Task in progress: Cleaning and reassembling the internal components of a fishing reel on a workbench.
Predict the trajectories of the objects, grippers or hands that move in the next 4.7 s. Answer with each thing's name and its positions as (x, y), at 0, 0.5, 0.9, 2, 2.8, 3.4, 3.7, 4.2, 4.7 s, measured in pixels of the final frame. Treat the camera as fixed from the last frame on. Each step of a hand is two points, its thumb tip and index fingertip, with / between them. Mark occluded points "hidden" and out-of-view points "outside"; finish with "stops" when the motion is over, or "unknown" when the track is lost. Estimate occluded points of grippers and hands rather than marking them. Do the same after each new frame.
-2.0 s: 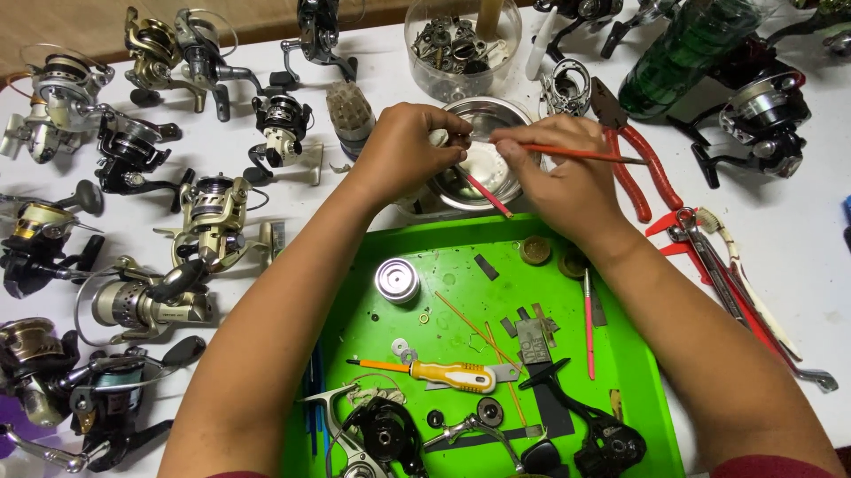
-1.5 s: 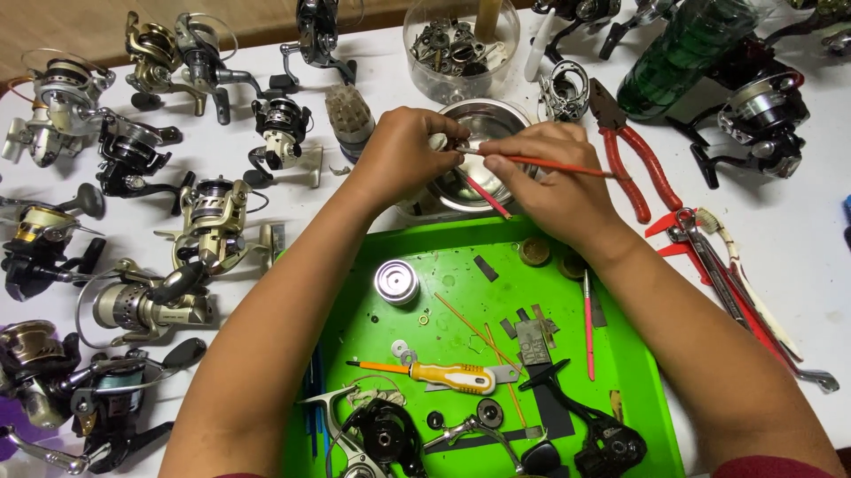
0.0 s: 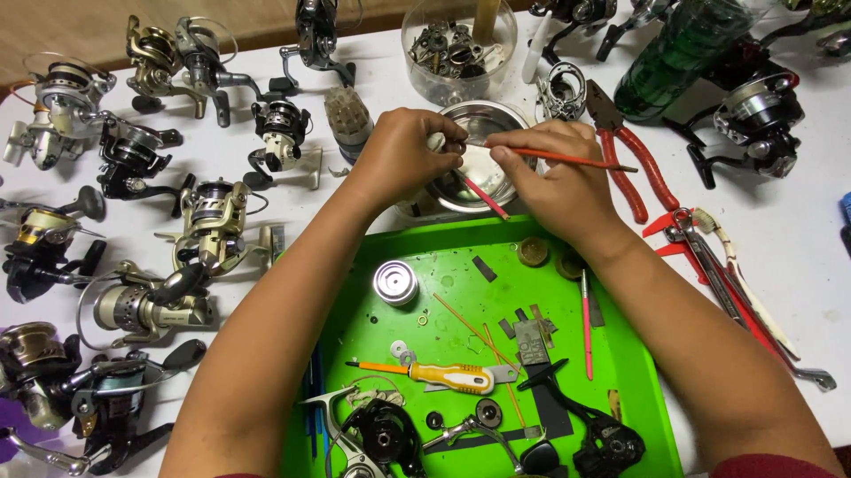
orange-red paintbrush: (553, 157) (553, 155) (558, 155) (556, 158) (553, 158) (545, 169) (542, 171) (526, 163) (556, 152)
right hand: (494, 154)/(490, 139) (493, 154)/(490, 145) (495, 148)/(492, 138) (495, 152)/(495, 135) (495, 149)/(491, 136) (490, 154)/(484, 144) (486, 160)/(481, 146) (492, 167)/(494, 165) (501, 151)/(501, 143)

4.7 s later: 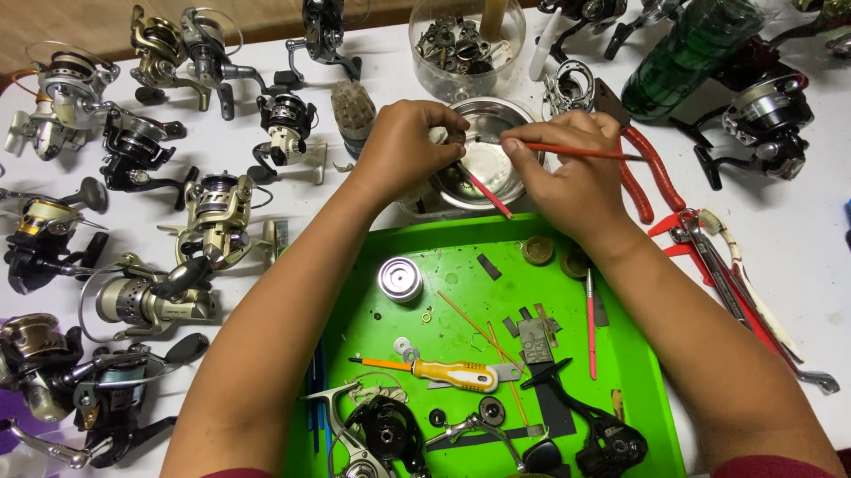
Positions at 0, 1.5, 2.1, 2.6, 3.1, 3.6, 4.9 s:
orange-red paintbrush: (564, 150) (560, 161) (535, 158) (557, 164) stops
right hand: (509, 149)/(509, 141) (498, 150)/(490, 136) (497, 167)/(505, 170) (499, 152)/(493, 140) stops

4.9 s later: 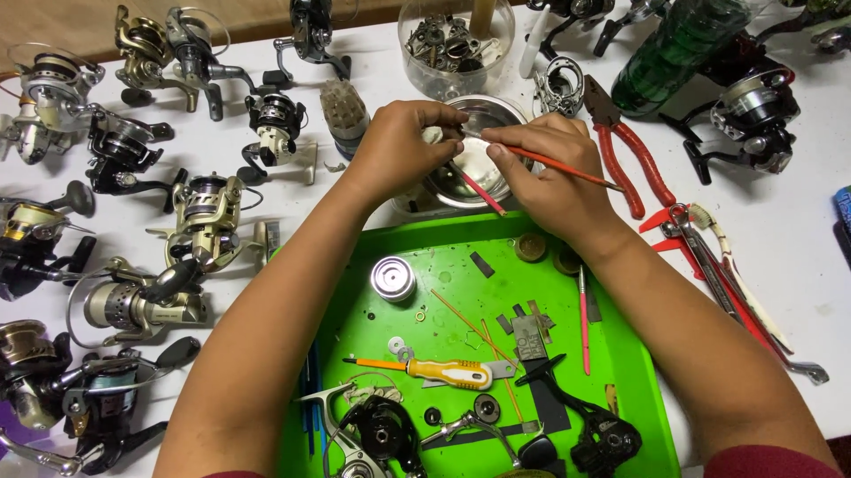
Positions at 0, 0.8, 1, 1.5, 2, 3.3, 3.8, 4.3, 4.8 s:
orange-red paintbrush: (545, 162) (547, 160) (535, 157) (552, 151) (537, 164) (563, 150) (526, 163) (534, 164) (560, 157)
right hand: (493, 147)/(484, 134) (491, 147)/(486, 134) (490, 155)/(487, 158) (496, 147)/(493, 142) (484, 160)/(478, 140) (503, 137)/(498, 126) (490, 166)/(490, 166) (486, 166)/(489, 165) (498, 146)/(492, 135)

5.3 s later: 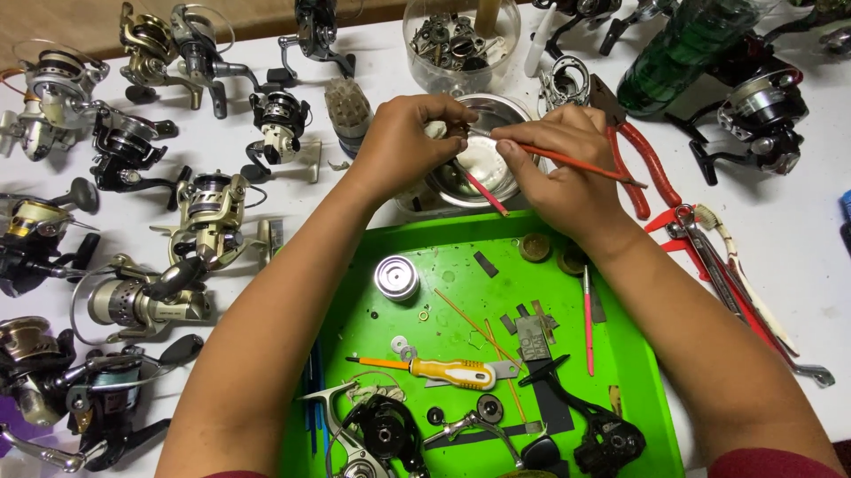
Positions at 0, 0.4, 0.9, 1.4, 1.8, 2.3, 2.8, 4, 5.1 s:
orange-red paintbrush: (564, 159) (556, 159) (570, 155) (568, 152) (565, 156) (571, 151) (535, 162) (491, 174) (491, 174)
stained white rag: (435, 129) (437, 132) (439, 131) (437, 130) (436, 128) (438, 130) (434, 130) (443, 137) (473, 155)
left hand: (460, 144)/(474, 118) (460, 149)/(474, 123) (462, 150)/(474, 122) (460, 147)/(472, 120) (462, 143)/(473, 116) (459, 143)/(470, 116) (455, 135)/(466, 119) (466, 50)/(480, 47) (462, 148)/(462, 136)
right hand: (502, 142)/(493, 135) (496, 149)/(493, 142) (504, 142)/(502, 132) (505, 139)/(501, 131) (500, 144)/(498, 135) (501, 140)/(500, 127) (493, 158)/(503, 125) (460, 133)/(466, 107) (477, 164)/(480, 149)

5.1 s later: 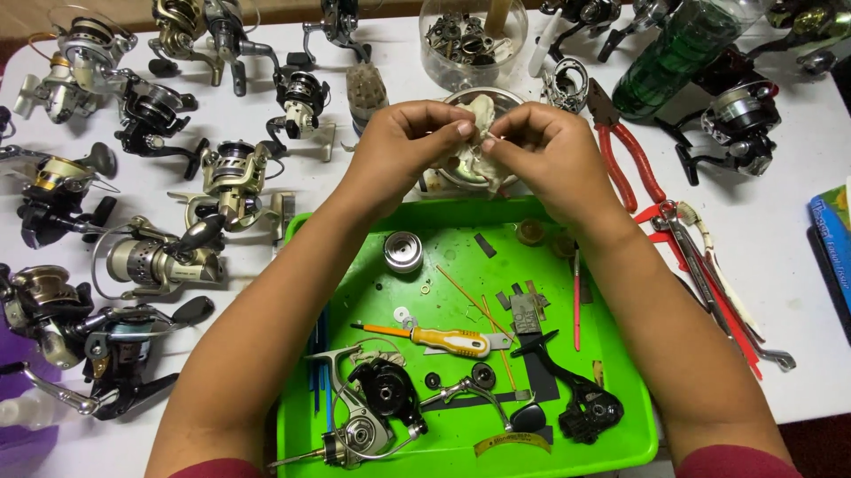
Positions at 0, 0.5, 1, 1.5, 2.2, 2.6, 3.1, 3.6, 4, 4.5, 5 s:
stained white rag: (481, 137) (478, 146) (470, 138) (479, 141) (479, 148) (452, 137) (478, 134) (481, 127) (480, 140) (503, 113) (498, 133)
left hand: (472, 128)/(472, 120) (467, 142)/(460, 104) (460, 135)/(458, 97) (478, 149)/(478, 126) (469, 138)/(474, 122) (447, 152)/(462, 96) (435, 108)/(441, 58) (465, 131)/(435, 45) (492, 203)/(484, 90) (501, 231)/(526, 135) (387, 97)/(386, 19)
right hand: (485, 145)/(488, 132) (484, 132)/(484, 118) (478, 141)/(480, 126) (487, 140)/(480, 132) (486, 137)/(487, 128) (473, 154)/(456, 143) (498, 135)/(490, 113) (496, 132)/(491, 110) (495, 132)/(492, 121) (509, 126)/(505, 103) (512, 118)/(504, 95)

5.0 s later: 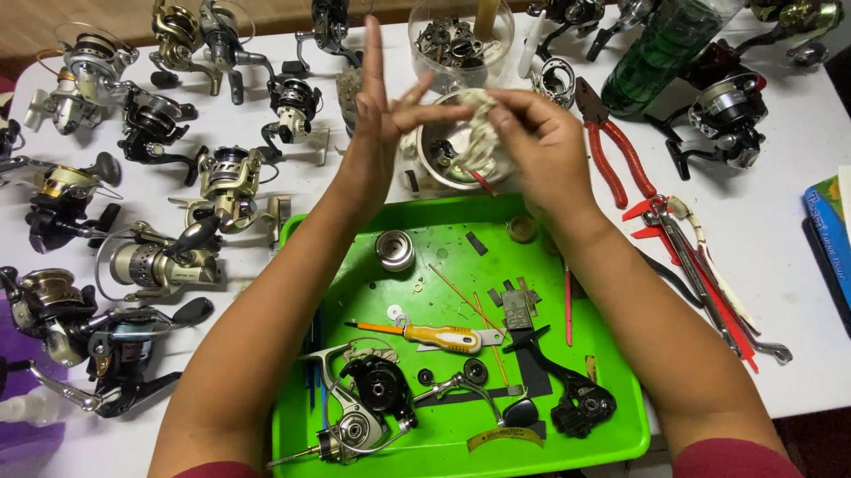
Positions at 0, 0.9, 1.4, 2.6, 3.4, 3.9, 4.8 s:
stained white rag: (481, 133) (458, 137) (454, 155) (455, 192) (463, 166) (460, 183) (456, 180)
left hand: (363, 100)/(366, 26) (451, 150)/(457, 153) (443, 136)/(452, 128) (453, 148)/(456, 151) (448, 155)/(452, 151) (444, 164)/(449, 168) (446, 174)/(442, 180)
right hand: (494, 118)/(486, 97) (466, 134)/(464, 112) (459, 138)/(456, 131) (455, 161)/(478, 186) (450, 164)/(474, 195) (463, 156)/(480, 193) (459, 151)/(464, 181)

